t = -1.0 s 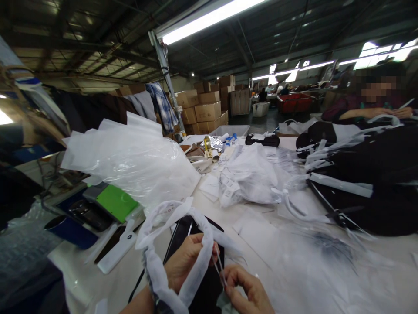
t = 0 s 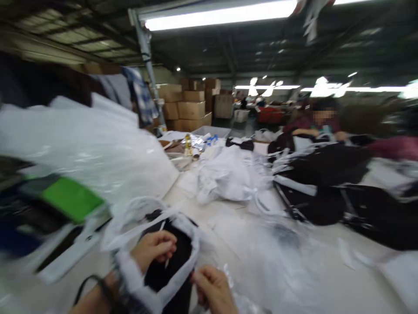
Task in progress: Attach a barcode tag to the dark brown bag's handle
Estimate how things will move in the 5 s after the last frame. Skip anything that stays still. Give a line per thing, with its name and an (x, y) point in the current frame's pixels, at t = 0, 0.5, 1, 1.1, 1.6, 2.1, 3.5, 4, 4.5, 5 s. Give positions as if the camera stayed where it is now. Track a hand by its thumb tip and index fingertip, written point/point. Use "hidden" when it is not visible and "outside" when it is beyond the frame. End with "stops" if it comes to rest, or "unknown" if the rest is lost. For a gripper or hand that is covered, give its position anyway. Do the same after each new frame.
dark brown bag with white-wrapped handles: (168, 266) (151, 304) (151, 299) (151, 300) (155, 296) (154, 288) (155, 284) (156, 285) (154, 280) (154, 280)
left hand: (173, 248)/(173, 252) outside outside outside outside outside outside outside outside outside
right hand: (195, 274)/(194, 297) outside outside outside outside outside outside outside outside outside

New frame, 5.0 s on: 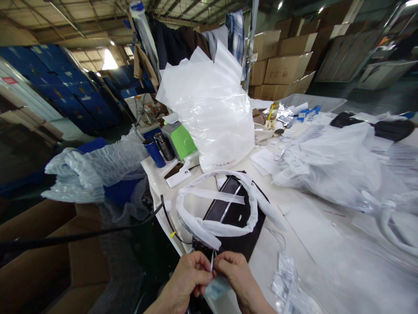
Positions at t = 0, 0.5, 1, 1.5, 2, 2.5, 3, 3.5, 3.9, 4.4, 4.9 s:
white barcode tag with string loop: (217, 288) (217, 287) (216, 284) (216, 286) (221, 287) (219, 287) (239, 297) (230, 290) (227, 289) stops
left hand: (211, 277)/(209, 271) (211, 276)/(209, 272) (211, 259)/(212, 266) (208, 262)/(211, 266) (206, 260)/(208, 265) (205, 253)/(205, 256) (214, 267)/(216, 280) (209, 263)/(211, 269) (207, 264)/(212, 247) (206, 258)/(217, 248) (209, 257)/(217, 247)
right hand: (218, 266)/(211, 271) (217, 265)/(212, 268) (216, 265)/(213, 272) (217, 264)/(213, 270) (220, 279)/(221, 265) (218, 264)/(219, 257) (233, 275)/(233, 267) (228, 273)/(228, 264) (226, 273)/(225, 264) stops

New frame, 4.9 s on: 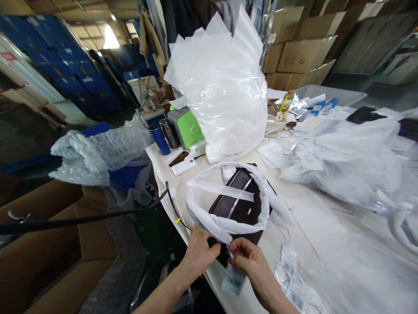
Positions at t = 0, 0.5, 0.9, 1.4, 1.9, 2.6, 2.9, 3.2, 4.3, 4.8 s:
white barcode tag with string loop: (234, 278) (232, 275) (229, 287) (236, 289) (231, 294) (234, 291) stops
left hand: (216, 245)/(224, 236) (216, 248)/(217, 249) (215, 248)/(213, 250) (215, 252)/(212, 252) (216, 255)/(215, 251) (215, 245)/(225, 236) (215, 244)/(224, 235) (214, 244)/(222, 235) (209, 243)/(215, 246) (210, 243)/(217, 244)
right hand: (233, 262)/(232, 252) (233, 263)/(233, 251) (232, 268)/(231, 260) (235, 261)/(232, 250) (228, 259)/(221, 259) stops

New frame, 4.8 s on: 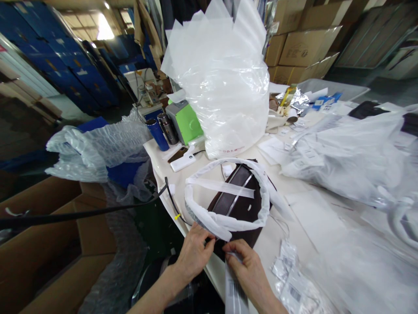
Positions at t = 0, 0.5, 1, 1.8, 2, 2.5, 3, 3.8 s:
white barcode tag with string loop: (235, 287) (236, 285) (236, 281) (228, 281) (227, 278) (226, 280) (223, 273) (222, 264)
left hand: (210, 239)/(217, 240) (208, 241)/(213, 245) (210, 243)/(209, 246) (213, 268)/(212, 264) (216, 278)/(213, 281) (213, 288)/(215, 288) (208, 313)/(217, 295) outside/(226, 290)
right hand: (230, 256)/(223, 253) (229, 256)/(227, 249) (227, 255)/(232, 247) (228, 273)/(227, 253) (228, 278)/(222, 260) (227, 294)/(218, 289) (223, 282)/(221, 284) (221, 269)/(225, 278)

